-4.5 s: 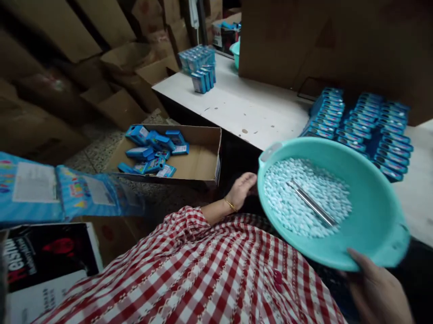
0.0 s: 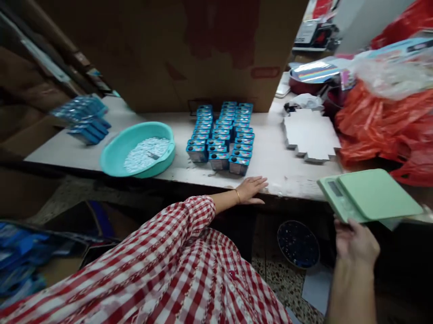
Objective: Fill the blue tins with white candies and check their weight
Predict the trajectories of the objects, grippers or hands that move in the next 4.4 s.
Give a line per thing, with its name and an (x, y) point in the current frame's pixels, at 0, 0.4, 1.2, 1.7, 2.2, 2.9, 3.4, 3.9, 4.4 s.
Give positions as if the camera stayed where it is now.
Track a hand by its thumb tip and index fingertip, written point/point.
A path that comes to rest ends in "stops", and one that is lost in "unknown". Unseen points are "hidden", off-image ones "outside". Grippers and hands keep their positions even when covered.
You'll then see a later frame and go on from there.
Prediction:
pale green digital scale: hidden (191, 189) (162, 157) stops
blue candy tin: (197, 153) (197, 153) (197, 153) (197, 153) (197, 153) (197, 153) (197, 153) (196, 152) (184, 151)
handful of white candies: hidden hidden hidden hidden hidden hidden (130, 138) (92, 150) (97, 154)
left hand: (263, 205)/(267, 187) (161, 182)/(157, 173) (119, 169)/(123, 169) (122, 170)/(125, 168) (122, 166)/(122, 167) (145, 148)/(137, 141) (131, 132)/(134, 136) (88, 141)/(102, 146) (92, 146)/(99, 148)

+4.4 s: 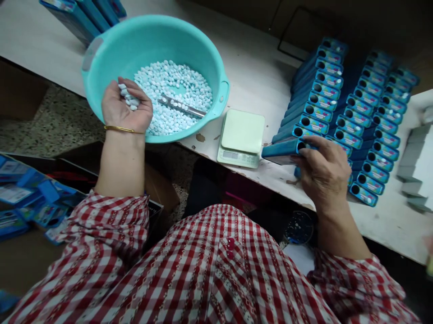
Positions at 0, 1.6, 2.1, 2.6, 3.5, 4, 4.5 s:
blue candy tin: (288, 150) (254, 129) (237, 143) (241, 141) (248, 127) stops
handful of white candies: (129, 97) (139, 100) (189, 130) (223, 150) (215, 186) (219, 198) (219, 186)
left hand: (117, 76)/(132, 85) (105, 72)/(127, 73) (211, 135)/(226, 131) (223, 137)/(227, 132) (215, 175)/(224, 171) (223, 186)/(231, 185) (220, 171)/(230, 171)
right hand: (292, 156)/(291, 153) (263, 160)/(277, 142) (247, 148)/(232, 137) (247, 147)/(232, 138) (227, 194)/(223, 181) (228, 201)/(222, 196) (252, 129)/(246, 130)

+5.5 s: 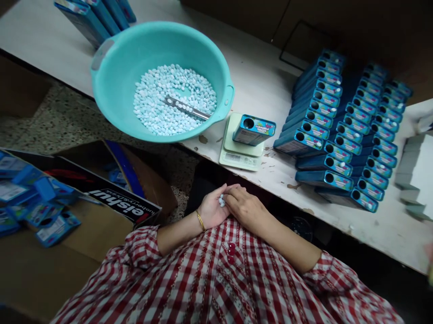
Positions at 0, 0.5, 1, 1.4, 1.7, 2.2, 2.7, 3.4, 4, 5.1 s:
blue candy tin: (254, 130) (254, 130) (254, 130) (254, 130) (254, 130) (261, 99) (263, 63) stops
blue candy tin: (300, 141) (300, 141) (300, 141) (300, 141) (300, 141) (300, 141) (300, 141) (275, 144) (256, 135) (256, 136)
handful of white candies: (222, 201) (221, 177) (219, 183) (220, 202) (220, 202) (213, 188) (204, 180) (212, 201) (215, 199) (186, 149)
left hand: (226, 185)/(239, 185) (223, 161)/(236, 160) (220, 167)/(231, 166) (226, 189)/(234, 190) (227, 188)/(233, 190) (216, 176)/(221, 178) (206, 171)/(209, 171) (215, 188)/(220, 191) (218, 182)/(229, 181) (186, 125)/(192, 131)
right hand: (227, 203)/(224, 201) (253, 137)/(249, 137) (264, 121)/(259, 121) (231, 207)/(224, 201) (231, 208)/(225, 202) (266, 102)/(263, 82) (286, 61)/(287, 45) (284, 147)/(279, 145) (222, 204)/(214, 194) (263, 147)/(279, 125)

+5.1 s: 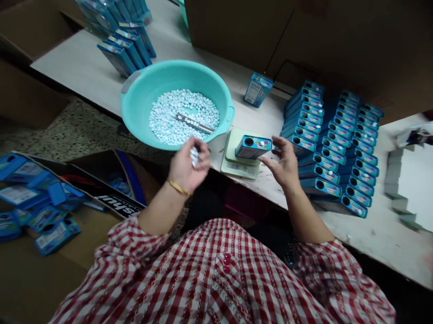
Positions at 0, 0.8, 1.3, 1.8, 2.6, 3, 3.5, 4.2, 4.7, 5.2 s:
blue candy tin: (254, 147) (243, 155) (253, 143) (253, 145) (253, 145) (253, 144) (257, 137) (255, 98) stops
blue candy tin: (302, 144) (302, 144) (302, 144) (302, 144) (302, 144) (302, 144) (302, 144) (293, 143) (246, 152) (254, 151)
handful of white candies: (195, 156) (207, 160) (213, 163) (217, 198) (215, 191) (208, 185) hidden hidden hidden hidden
right hand: (260, 156)/(272, 138) (248, 162)/(231, 153) (255, 149)/(261, 137) (226, 196)/(223, 188) (260, 167)/(273, 153) (253, 158)/(269, 141) (260, 140)/(268, 131) (291, 142)/(291, 139) (249, 155)/(248, 150) (286, 179)/(283, 173)

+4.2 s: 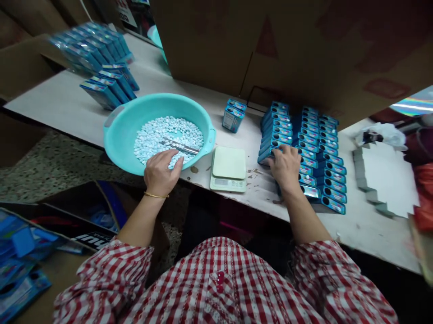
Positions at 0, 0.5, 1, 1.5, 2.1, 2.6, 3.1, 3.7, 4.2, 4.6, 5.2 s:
blue candy tin: (271, 154) (230, 169) (237, 166) (237, 166) (232, 158) (228, 167) (235, 167) (238, 164) (235, 158) stops
handful of white candies: hidden hidden hidden (158, 136) (187, 157) (210, 176) (214, 177) (215, 174) (190, 191) (187, 196) (189, 197)
left hand: (181, 158)/(180, 152) (175, 153)/(176, 151) (171, 165)/(174, 153) (157, 130)/(159, 132) (165, 141)/(177, 136) (210, 163)/(219, 159) (215, 163)/(220, 161) (212, 164)/(217, 160) (187, 181)/(193, 175) (184, 186)/(190, 179) (187, 188)/(193, 181)
right hand: (268, 154)/(268, 151) (233, 171)/(231, 166) (269, 189)/(265, 184) (265, 186)/(261, 183) (235, 165)/(237, 153) (227, 182)/(208, 179) (232, 184)/(217, 181) (246, 168)/(244, 156) (243, 168)/(253, 149) (275, 176)/(275, 172) (256, 173)/(259, 166)

